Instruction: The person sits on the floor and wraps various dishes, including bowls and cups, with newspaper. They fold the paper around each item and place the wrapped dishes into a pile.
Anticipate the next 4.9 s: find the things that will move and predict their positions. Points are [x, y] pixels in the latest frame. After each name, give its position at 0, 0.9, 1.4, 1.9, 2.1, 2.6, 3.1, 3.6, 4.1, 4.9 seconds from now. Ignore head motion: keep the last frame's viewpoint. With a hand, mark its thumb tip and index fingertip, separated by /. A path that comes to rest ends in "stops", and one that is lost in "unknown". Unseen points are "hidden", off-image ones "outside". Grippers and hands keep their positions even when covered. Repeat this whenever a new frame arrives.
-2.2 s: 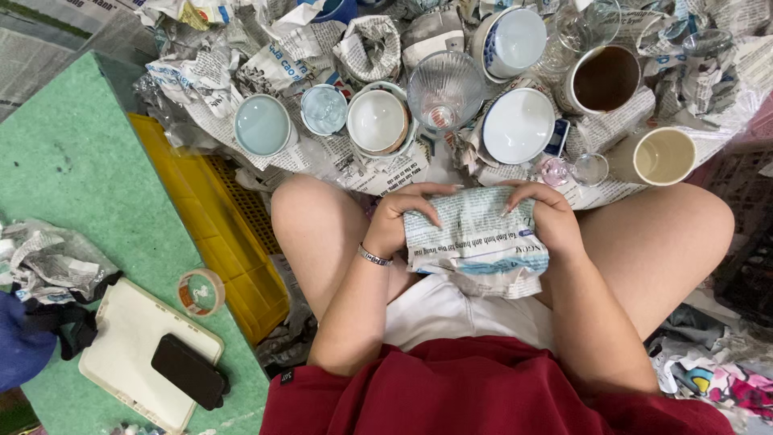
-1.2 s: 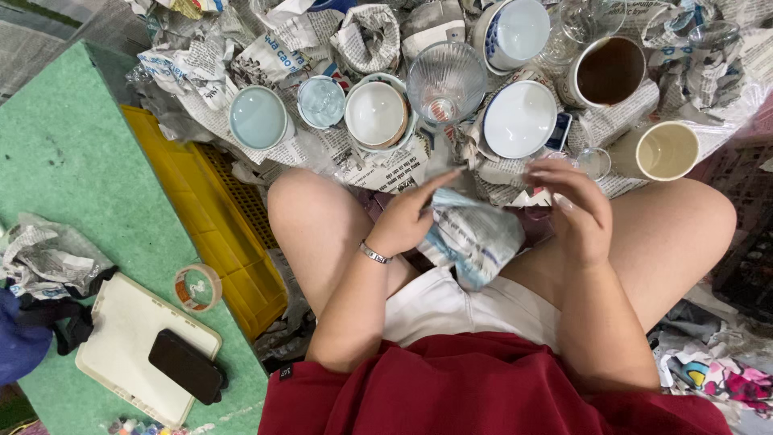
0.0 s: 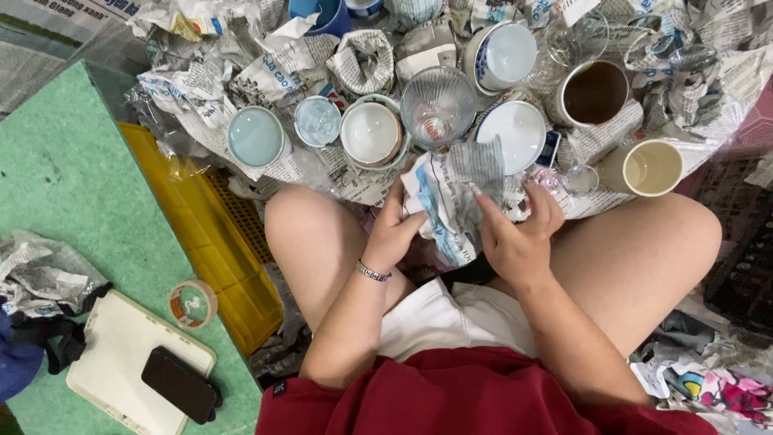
blue-tinted newspaper piece: [454, 199] [460, 214] [460, 213] [470, 216] [469, 209] [457, 224] [470, 214] [458, 208] [449, 208] [445, 211]
left hand: [426, 215]/[412, 170] [454, 240]/[454, 212] [472, 250]/[493, 227] [476, 248]/[498, 224] [482, 247]/[485, 215] [473, 249]/[474, 207] [454, 226]/[444, 228] [439, 216]/[450, 217] [434, 224]/[454, 207] [416, 199]/[413, 179]
right hand: [492, 216]/[482, 200] [491, 232]/[483, 206] [498, 213]/[479, 199] [522, 206]/[481, 200] [517, 206]/[481, 196] [472, 225]/[460, 209] [508, 211]/[503, 179] [501, 210]/[487, 191] [456, 227]/[478, 182] [473, 232]/[476, 231]

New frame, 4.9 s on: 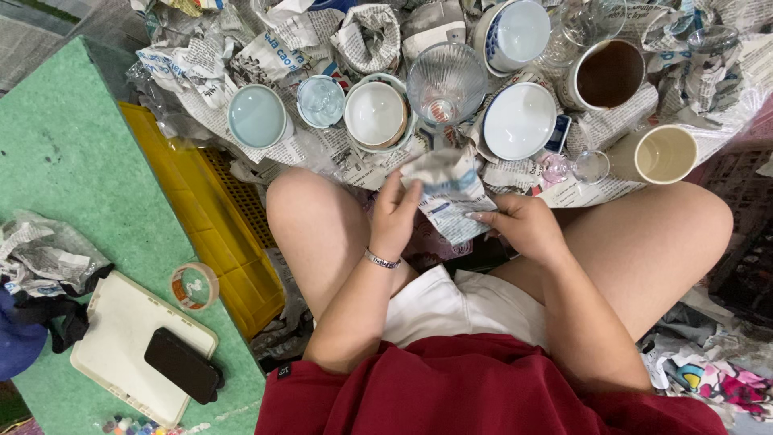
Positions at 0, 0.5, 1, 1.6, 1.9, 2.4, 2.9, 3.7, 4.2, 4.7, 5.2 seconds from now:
blue-tinted newspaper piece: [449, 196] [469, 245] [482, 243] [463, 219] [459, 220] [450, 204] [397, 197] [518, 149] [494, 146] [507, 144] hidden
white bowl with blue rim: [519, 121] [519, 121] [519, 121] [519, 121] [519, 121] [519, 121] [519, 121] [521, 119] [523, 120] [554, 144] [508, 135]
left hand: [420, 182]/[418, 162] [461, 239]/[446, 237] [458, 230]/[469, 217] [451, 198]/[457, 189] [449, 208]/[447, 201] [432, 194]/[436, 187] [382, 189]/[382, 184] [494, 144]/[499, 127] [472, 144]/[475, 113] [488, 144]/[477, 143] [468, 168]/[470, 135]
right hand: [477, 217]/[481, 216] [487, 235]/[482, 223] [503, 190]/[487, 184] [460, 223]/[466, 205] [457, 236]/[471, 189] [461, 212]/[460, 186] [464, 183]/[464, 157] [496, 162]/[496, 150] [493, 171]/[499, 153] [524, 178]/[547, 148] [486, 172]/[502, 136]

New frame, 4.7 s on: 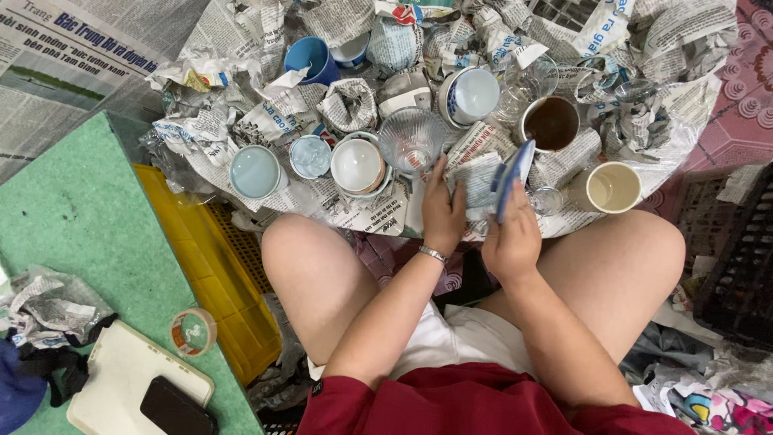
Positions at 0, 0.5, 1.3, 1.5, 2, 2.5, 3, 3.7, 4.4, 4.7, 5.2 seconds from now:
white bowl with blue rim: [513, 180] [479, 174] [480, 165] stops
newspaper sheet with dark photo and blue headline: [586, 24] [586, 24] [586, 24] [586, 24] outside outside outside outside outside outside outside
left hand: [461, 182]/[452, 182] [444, 204]/[443, 176] [421, 214]/[428, 209] [428, 212]/[437, 209] [432, 206]/[439, 202] [433, 206]/[440, 198] [440, 212]/[444, 205] [442, 215]/[446, 206] [441, 217]/[445, 208] stops
right hand: [492, 211]/[507, 184] [461, 207]/[472, 175] [522, 166]/[537, 126] [614, 32]/outside outside outside outside outside/[605, 5] outside outside outside

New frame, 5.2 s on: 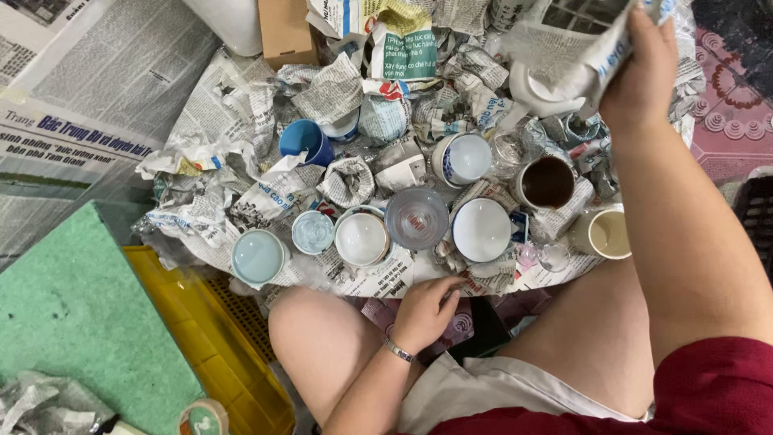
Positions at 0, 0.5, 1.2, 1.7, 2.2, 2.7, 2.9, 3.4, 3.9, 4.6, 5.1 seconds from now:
newspaper sheet with dark photo and blue headline: [574, 42] [462, 301] [417, 319] [410, 323] [436, 371] [459, 320] [463, 315] [467, 320] [447, 308] [496, 377] [461, 355]
left hand: [458, 292]/[461, 280] [454, 310]/[460, 290] [428, 293]/[430, 292] [439, 298]/[448, 296] [481, 331]/[468, 297] [498, 302]/[493, 273] [509, 314]/[506, 277] [540, 380]/[520, 335] [441, 320]/[445, 307] [470, 368]/[445, 294] [422, 319]/[421, 307]
right hand: [639, 11]/outside [547, 294]/[558, 246] [475, 327]/[478, 278] [465, 332]/[508, 275] [489, 320]/[506, 285] [495, 292]/[467, 291] [505, 282]/[477, 280] [502, 271]/[482, 272] [475, 301]/[465, 304] [487, 357]/[482, 330] [485, 331]/[469, 287]

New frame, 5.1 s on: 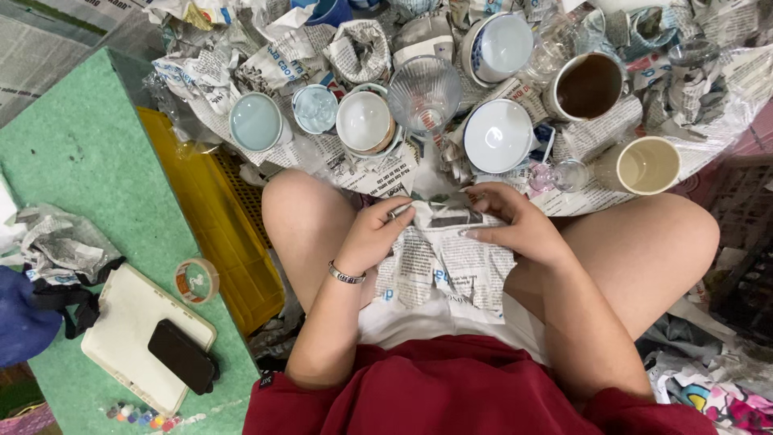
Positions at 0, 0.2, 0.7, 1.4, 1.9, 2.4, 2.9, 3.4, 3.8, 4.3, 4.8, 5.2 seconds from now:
newspaper sheet with dark photo and blue headline: [442, 254] [439, 248] [442, 227] [450, 235] [447, 225] [447, 236] [450, 255] [438, 244] [444, 260] [448, 243] [454, 243] [453, 226]
left hand: [412, 213]/[414, 203] [407, 214]/[404, 202] [427, 214]/[417, 200] [431, 214]/[431, 210] [434, 225]/[419, 196] [434, 233]/[421, 213] [435, 256]/[434, 231] [437, 222]/[434, 205] [437, 225]/[438, 212] [442, 262]/[434, 222] [453, 251]/[451, 215] [435, 221]/[446, 216]
right hand: [475, 238]/[470, 192] [468, 227]/[471, 192] [461, 231]/[468, 200] [474, 230]/[487, 187] [457, 232]/[454, 217] [457, 229]/[458, 216] [453, 243]/[457, 240] [447, 253]/[441, 244] [451, 273]/[447, 262] [455, 251]/[449, 236] [461, 250]/[455, 224] [466, 216]/[470, 202]

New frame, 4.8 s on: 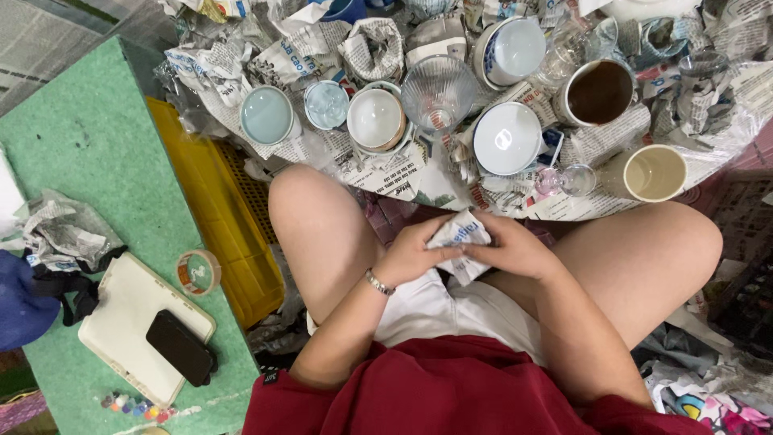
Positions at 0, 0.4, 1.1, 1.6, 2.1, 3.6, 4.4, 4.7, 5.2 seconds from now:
newspaper sheet with dark photo and blue headline: [460, 245] [459, 228] [450, 235] [438, 222] [436, 212] [443, 218] [446, 218] [443, 221] [450, 219]
left hand: [459, 253]/[458, 217] [441, 222]/[452, 218] [444, 228]/[448, 224] [429, 218]/[435, 216] [430, 211]/[430, 218] [437, 214]/[439, 229] [433, 215]/[434, 204] [443, 226]/[421, 192] [432, 225]/[430, 216]
right hand: [467, 252]/[461, 226] [473, 218]/[477, 204] [478, 214]/[478, 207] [520, 194]/[532, 176] [447, 250]/[450, 217] [447, 231]/[450, 197] [443, 238]/[448, 206] [460, 236]/[453, 219] [473, 221]/[473, 215]

